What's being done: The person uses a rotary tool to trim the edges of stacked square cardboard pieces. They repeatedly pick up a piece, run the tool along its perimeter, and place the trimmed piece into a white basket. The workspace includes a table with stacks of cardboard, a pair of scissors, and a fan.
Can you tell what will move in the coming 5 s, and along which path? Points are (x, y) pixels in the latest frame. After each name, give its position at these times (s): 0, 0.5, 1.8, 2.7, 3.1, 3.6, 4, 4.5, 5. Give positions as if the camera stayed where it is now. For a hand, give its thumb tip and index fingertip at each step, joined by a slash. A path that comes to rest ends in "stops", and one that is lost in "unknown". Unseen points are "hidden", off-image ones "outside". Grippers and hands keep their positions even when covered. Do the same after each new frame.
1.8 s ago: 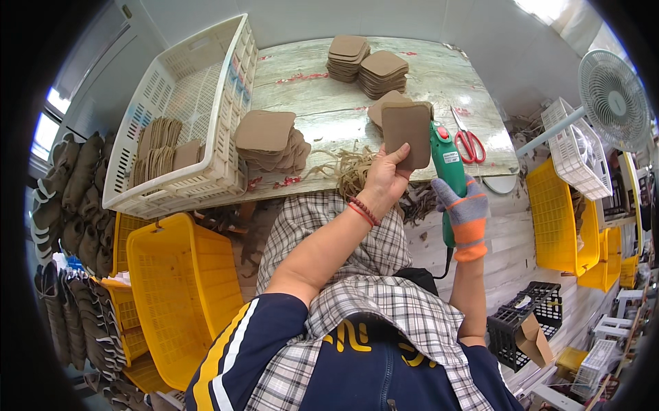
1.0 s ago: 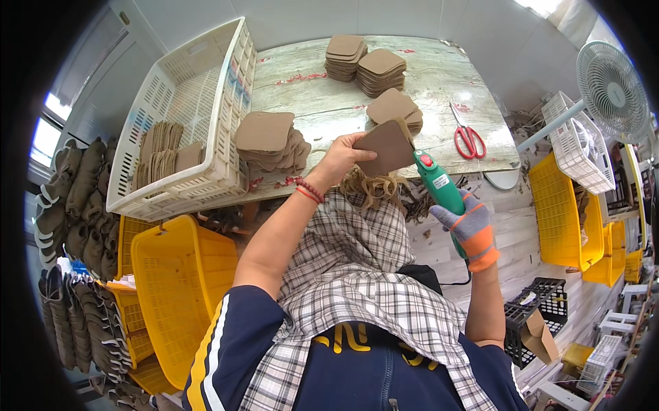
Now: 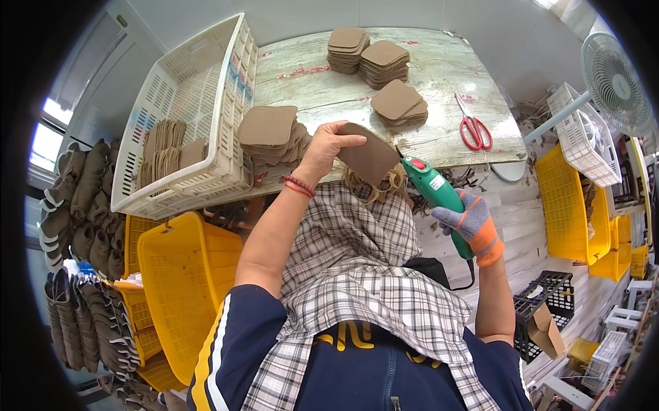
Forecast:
green electric trimming tool: (439, 192) (435, 194) (448, 189) (446, 169) (443, 170) (451, 159) (461, 156) (459, 184) (449, 183)
brown cardboard piece: (368, 155) (369, 163) hidden (262, 123) stops
brown cardboard piece: (396, 100) (396, 100) (396, 100) (379, 88) (380, 91) (402, 112) (410, 123) (395, 134) (392, 159)
left hand: (364, 139)/(363, 133) (371, 150)/(370, 143) (274, 88)/(264, 73) (379, 98)/(372, 91) (384, 99)/(380, 89) (403, 122)/(400, 111) (408, 134)/(403, 120) (386, 140)/(391, 125) (382, 161)/(389, 148)
right hand: (433, 213)/(440, 205) (429, 212)/(437, 207) (441, 205)/(448, 202) (432, 185)/(445, 179) (427, 185)/(441, 178) (436, 173)/(448, 171) (448, 171)/(458, 169) (448, 205)/(459, 195) (438, 201)/(449, 194)

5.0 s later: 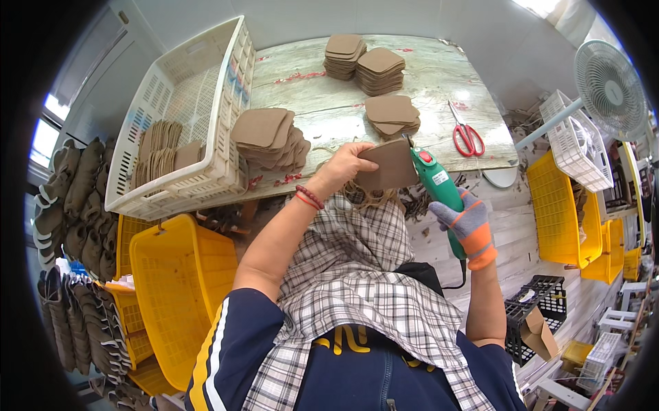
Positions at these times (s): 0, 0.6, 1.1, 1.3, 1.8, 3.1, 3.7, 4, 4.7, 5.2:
green electric trimming tool: (442, 188) (434, 200) (426, 202) (424, 200) (443, 191) (438, 179) (443, 175) (447, 172) (459, 187) (439, 196)
brown cardboard piece: (386, 164) (364, 164) (369, 181) (371, 188) (274, 120) (262, 122) stops
brown cardboard piece: (391, 109) (391, 109) (391, 109) (391, 109) (391, 109) (383, 99) (392, 108) (400, 119) (401, 138) (391, 172)
left hand: (376, 167)/(383, 154) (363, 150)/(363, 145) (376, 169)/(377, 161) (377, 177)/(379, 170) (265, 100)/(264, 92) (386, 113)/(378, 100) (397, 122)/(389, 108) (405, 133)/(401, 115) (389, 148)/(395, 127) (379, 179)/(392, 162)
right hand: (431, 206)/(441, 199) (429, 221)/(436, 214) (422, 222)/(430, 216) (419, 220)/(428, 214) (436, 210)/(442, 204) (425, 193)/(436, 189) (429, 190)/(440, 185) (432, 186)/(444, 182) (449, 204)/(455, 198) (427, 213)/(442, 203)

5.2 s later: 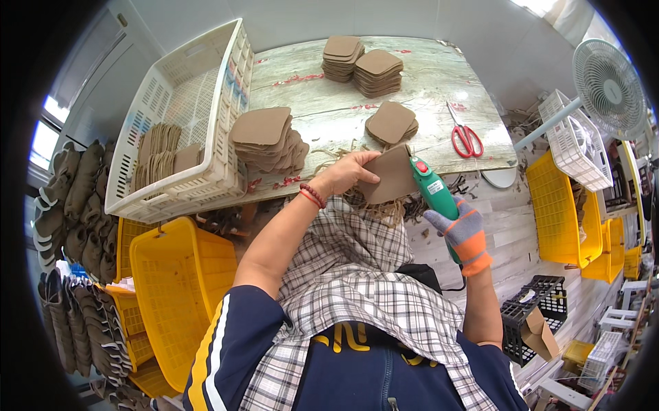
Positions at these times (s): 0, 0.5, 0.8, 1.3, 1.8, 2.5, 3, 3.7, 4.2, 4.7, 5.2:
green electric trimming tool: (438, 197) (435, 204) (434, 207) (431, 207) (426, 199) (433, 194) (433, 186) (441, 155) (434, 112) (430, 118) (430, 118)
brown cardboard piece: (388, 175) (367, 168) (368, 166) (372, 176) (376, 188) (358, 136) (373, 149) (271, 121) (269, 125) (275, 125) (271, 140)
left hand: (378, 181)/(391, 163) (362, 154)/(359, 146) (362, 150)/(360, 145) (373, 161)/(373, 154) (380, 177)/(384, 167) (340, 134)/(336, 129) (361, 145)/(353, 138) (261, 108)/(264, 93) (259, 178)/(264, 174) (241, 143)/(261, 145) (262, 139)/(275, 133)
right hand: (426, 215)/(441, 205) (428, 222)/(435, 216) (428, 225)/(434, 219) (424, 226)/(432, 218) (420, 219)/(428, 213) (423, 211)/(432, 208) (422, 204)/(430, 201) (431, 160)/(444, 163) (431, 112)/(447, 109) (273, 90)/(275, 111) (309, 100)/(298, 113)

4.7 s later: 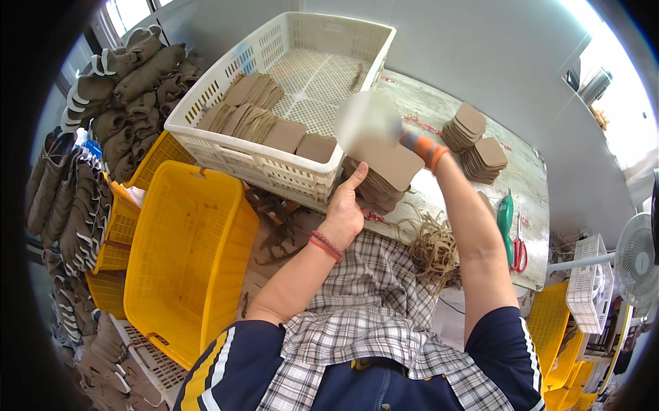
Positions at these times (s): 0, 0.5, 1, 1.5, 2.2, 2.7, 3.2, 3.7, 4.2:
brown cardboard piece: (392, 161) (379, 170) hidden hidden hidden hidden hidden hidden hidden
stack of brown cardboard pieces: (383, 179) (395, 175) (396, 175) (395, 168) (409, 162) (396, 169) (396, 183) (394, 178) (401, 186)
left hand: (364, 163)/(367, 169) (373, 165)/(384, 165) (370, 167)/(359, 157) (394, 160)/(376, 159) (394, 192)/(366, 135) (396, 177)/(361, 142) (392, 161)/(351, 140) (389, 169)/(367, 158) (379, 156)/(385, 161)
right hand: (399, 122)/(385, 139) (424, 153)/(406, 155) (406, 159)/(432, 159) (398, 163)/(416, 169) (409, 191)/(447, 157) (405, 171)/(424, 163) (413, 163)/(427, 173) (403, 170)/(414, 173) (427, 181)/(423, 181)

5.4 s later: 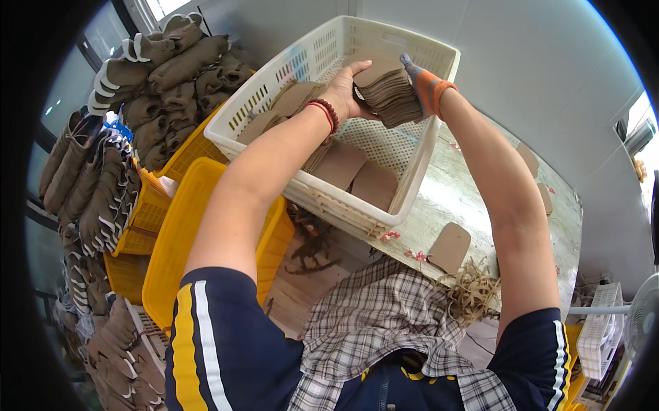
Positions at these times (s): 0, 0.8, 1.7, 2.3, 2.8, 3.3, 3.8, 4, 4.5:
stack of brown cardboard pieces: (389, 95) (394, 117) (394, 122) (394, 122) (401, 124) (401, 121) (415, 121) stops
brown cardboard piece: (449, 248) (449, 248) (449, 248) (449, 248) (449, 248) (449, 248) (449, 248) (457, 249) (431, 213)
left hand: (372, 61)/(382, 73) (400, 97)/(388, 110) (402, 105)/(388, 109) (400, 98)/(387, 102) (379, 131)/(418, 96) (388, 122)/(424, 90) (459, 239)/(474, 236) (448, 257)/(459, 257) (431, 214)/(430, 204)
right hand: (409, 57)/(402, 85) (417, 56)/(413, 74) (494, 237)/(484, 233) (463, 256)/(476, 245) (456, 254)/(478, 238) (457, 253)/(480, 238) (528, 284)/(541, 279) (532, 290)/(546, 287) (526, 282)/(539, 274)

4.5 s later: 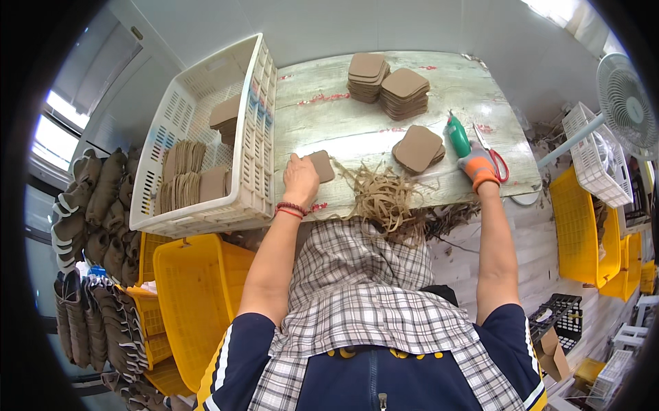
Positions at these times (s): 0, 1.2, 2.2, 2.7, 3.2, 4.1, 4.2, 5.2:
green electric trimming tool: (460, 143) (497, 219) (462, 231) (492, 234) (476, 232) (464, 219) (464, 216) (428, 196)
brown cardboard piece: (314, 169) (324, 179) (326, 190) (326, 176) (326, 164) (314, 168) stops
brown cardboard piece: (418, 147) (418, 147) (418, 147) (418, 147) (418, 147) (424, 145) (427, 142) (376, 133)
tangle of tan trimmed strips: (383, 195) (383, 195) (383, 195) (406, 231) stops
left hand: (314, 169)/(309, 162) (358, 193)/(373, 182) (320, 191)/(333, 171) (415, 245)/(425, 234) (330, 164)/(334, 143) (417, 155)/(404, 142) (418, 155)/(405, 148) (380, 146)/(374, 131)
right hand: (461, 160)/(472, 145) (493, 227)/(497, 236) (456, 244)/(465, 238) (482, 242)/(489, 242) (462, 243)/(473, 237) (452, 231)/(464, 228) (454, 227)/(464, 224) (429, 206)/(440, 198)

